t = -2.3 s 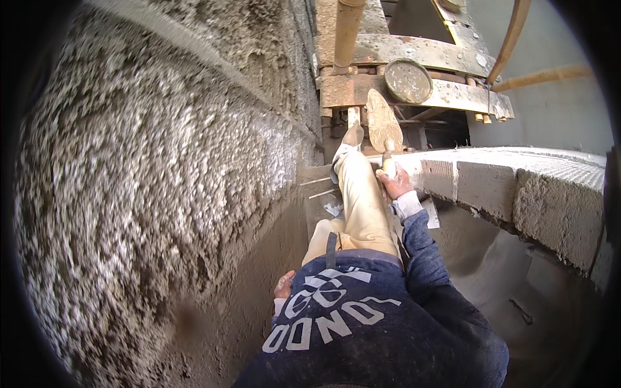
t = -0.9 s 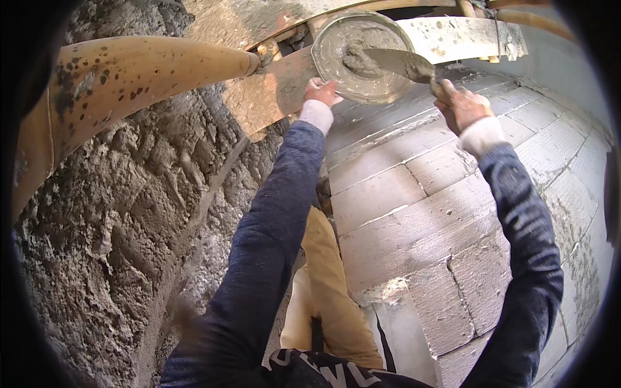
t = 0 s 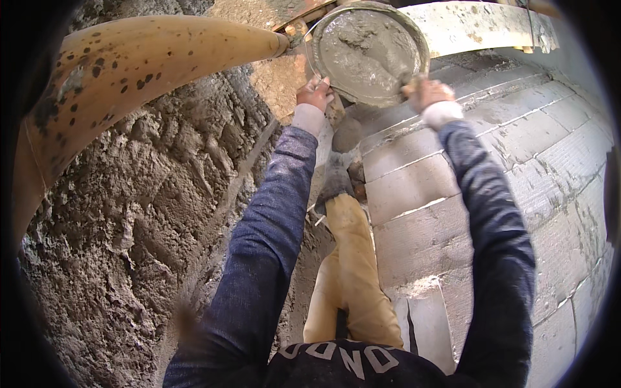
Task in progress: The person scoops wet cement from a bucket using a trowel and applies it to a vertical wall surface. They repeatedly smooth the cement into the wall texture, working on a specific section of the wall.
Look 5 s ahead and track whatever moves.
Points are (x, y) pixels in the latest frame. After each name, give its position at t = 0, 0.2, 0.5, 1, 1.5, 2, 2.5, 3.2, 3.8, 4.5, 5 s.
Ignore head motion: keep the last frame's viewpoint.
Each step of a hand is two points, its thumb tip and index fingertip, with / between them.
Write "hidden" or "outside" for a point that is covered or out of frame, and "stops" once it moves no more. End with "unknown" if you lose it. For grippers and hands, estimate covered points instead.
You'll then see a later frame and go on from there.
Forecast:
pointed trowel with wooden handle: (406, 81) (385, 88) (396, 74) (361, 93) (239, 113) (234, 123) (415, 64) (376, 72) (308, 115) (249, 86) (244, 108)
left hand: (329, 78)/(327, 77) (328, 82)/(319, 76) (323, 145)/(314, 133) (305, 249)/(300, 241) (322, 271)/(312, 264) (323, 272)/(314, 265) (328, 268)/(320, 261) (326, 270)/(319, 262) (324, 267)/(315, 261) (320, 263)/(310, 260) (320, 263)/(311, 261)
right hand: (413, 87)/(423, 81) (386, 98)/(399, 91) (412, 108)/(424, 99) (365, 141)/(376, 130) (247, 142)/(251, 137) (240, 169)/(247, 153) (417, 104)/(428, 99) (379, 113)/(384, 111) (311, 155)/(319, 154) (244, 120)/(253, 108) (246, 133)/(252, 126)

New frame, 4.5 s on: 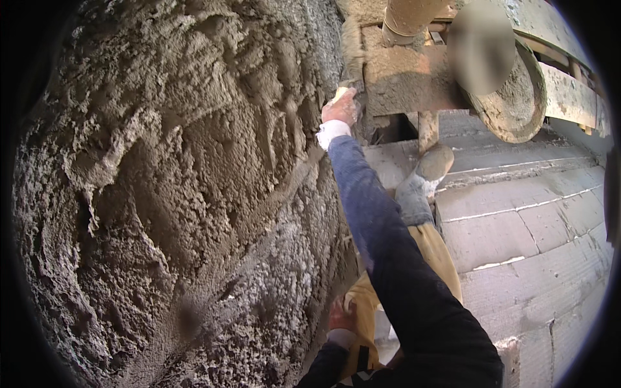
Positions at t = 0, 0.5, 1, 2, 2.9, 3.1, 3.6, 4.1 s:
pointed trowel with wooden handle: (351, 64) (331, 89) (311, 77) (442, 137) (501, 105) (489, 103) (363, 93) (339, 95)
left hand: (354, 299)/(341, 292) (356, 300)/(343, 294) (357, 302)/(346, 295) (362, 300)/(350, 290) (366, 302)/(354, 295) (364, 301)/(353, 293) (359, 302)/(348, 293) (360, 301)/(346, 296)
right hand: (330, 100)/(345, 91) (324, 117)/(331, 113) (312, 111)/(315, 108) (403, 184)/(422, 179) (500, 150)/(503, 148) (474, 158)/(480, 154) (341, 138)/(356, 128) (327, 133)/(339, 123)

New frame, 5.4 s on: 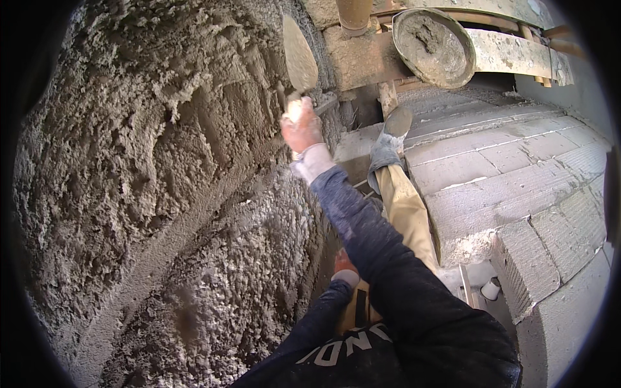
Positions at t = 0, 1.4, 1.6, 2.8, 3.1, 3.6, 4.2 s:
pointed trowel with wooden handle: (302, 70) (335, 125) (344, 123) (440, 69) (445, 69) (380, 96) (307, 114)
left hand: (358, 256)/(347, 246) (345, 251)/(338, 246) (347, 248)/(339, 244) (358, 250)/(348, 248) (356, 246)/(347, 243) (352, 247)/(343, 244) (344, 250)/(336, 245)
right hand: (284, 119)/(297, 103) (333, 150)/(333, 147) (334, 154)/(340, 145) (447, 90)/(445, 85) (448, 98)/(450, 95) (371, 129)/(378, 128) (316, 148)/(322, 136)

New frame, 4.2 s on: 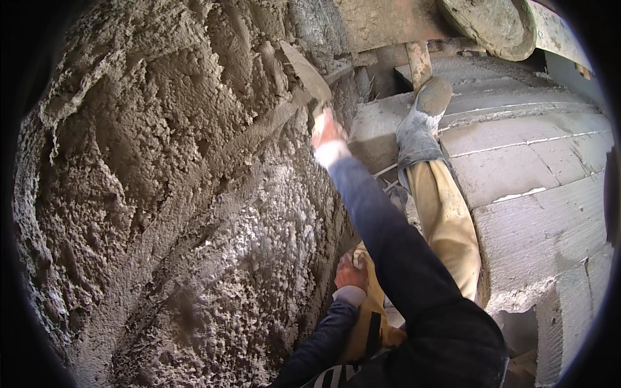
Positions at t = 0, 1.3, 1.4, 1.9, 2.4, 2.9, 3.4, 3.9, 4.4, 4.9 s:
pointed trowel with wooden handle: (313, 84) (325, 73) (339, 67) (323, 55) (313, 93) (409, 91) (356, 73) outside (534, 30) (498, 52)
round cement bucket: (488, 19) (488, 19) (488, 19) (488, 19) (488, 19) (488, 19) (488, 19) (488, 19) (488, 19) (494, 8)
left hand: (360, 260)/(351, 251) (366, 257)/(356, 250) (367, 258)/(356, 252) (363, 258)/(351, 256) (368, 255)/(356, 250) (369, 260)/(360, 251) (375, 247)/(363, 237) (393, 132)/(376, 123) (441, 26)/(415, 19) (461, 29)/(440, 7)
right hand: (325, 129)/(334, 113) (325, 122)/(343, 104) (321, 121)/(339, 103) (319, 85)/(330, 77) (319, 139)/(327, 118) (386, 146)/(394, 135) (328, 164)/(365, 129) (548, 20)/(542, 14) unknown

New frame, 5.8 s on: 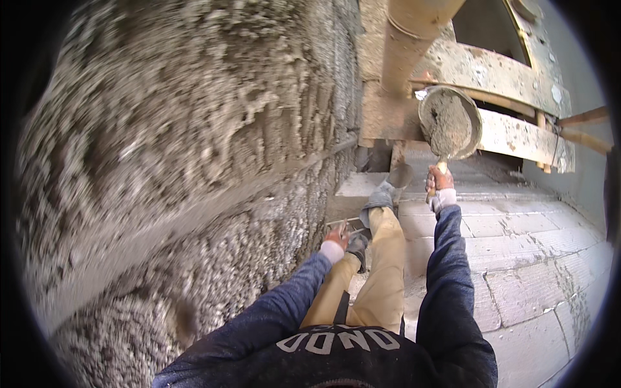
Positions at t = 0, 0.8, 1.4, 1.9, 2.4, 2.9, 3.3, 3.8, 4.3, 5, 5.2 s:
pointed trowel with wooden handle: (446, 141) (306, 95) (339, 123) (303, 75) (286, 79) (264, 37) (312, 94) (289, 112) (283, 150) (297, 135) (441, 179)
left hand: (349, 233)/(345, 218) (320, 278)/(317, 263) (310, 304)/(302, 296) (317, 332)/(313, 326) (305, 305)/(301, 297) (305, 299)/(303, 290) (311, 303)/(308, 296) (311, 305)/(310, 299) (308, 292)/(307, 282) (329, 266)/(327, 255) (350, 242)/(342, 235)
right hand: (430, 166)/(432, 167) (289, 144)/(301, 139) (327, 153)/(337, 150) (291, 107)/(296, 105) (293, 131)/(295, 124) (244, 106)/(255, 95) (292, 128)/(301, 128) (280, 162)/(287, 149) (303, 211)/(295, 199) (293, 205)/(313, 183) (429, 215)/(441, 207)

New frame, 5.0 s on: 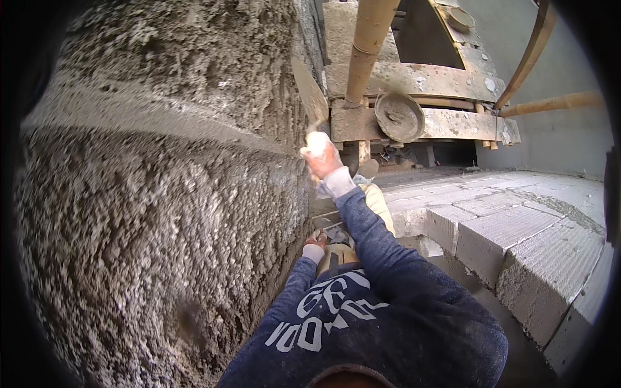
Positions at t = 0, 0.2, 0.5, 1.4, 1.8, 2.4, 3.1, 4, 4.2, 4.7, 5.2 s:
pointed trowel with wooden handle: (313, 105) (401, 149) (420, 118) (432, 136) (424, 142) (435, 231) (369, 246) (383, 272) (385, 266) (460, 131) (314, 160)
round cement bucket: (399, 116) (399, 116) (399, 116) (407, 119) (373, 141) (341, 198) (364, 253) (367, 269) (355, 265) (328, 267) (341, 268)
left hand: (325, 233)/(321, 227) (338, 215)/(330, 213) (360, 174)/(351, 173) (393, 132)/(381, 134) (352, 149)/(341, 151) (307, 197)/(302, 191) (337, 247)/(329, 242) (343, 270)/(337, 266) (332, 268)/(326, 265) (315, 275)/(308, 275) (322, 272)/(314, 270)
right hand: (309, 149)/(321, 138) (398, 174)/(406, 170) (431, 129)/(433, 128) (432, 155)/(437, 153) (405, 164)/(410, 166) (414, 263)/(428, 255) (373, 267)/(378, 251) (397, 298)/(400, 295) (399, 292)/(396, 289) (410, 137)/(434, 136) (320, 217)/(322, 206)

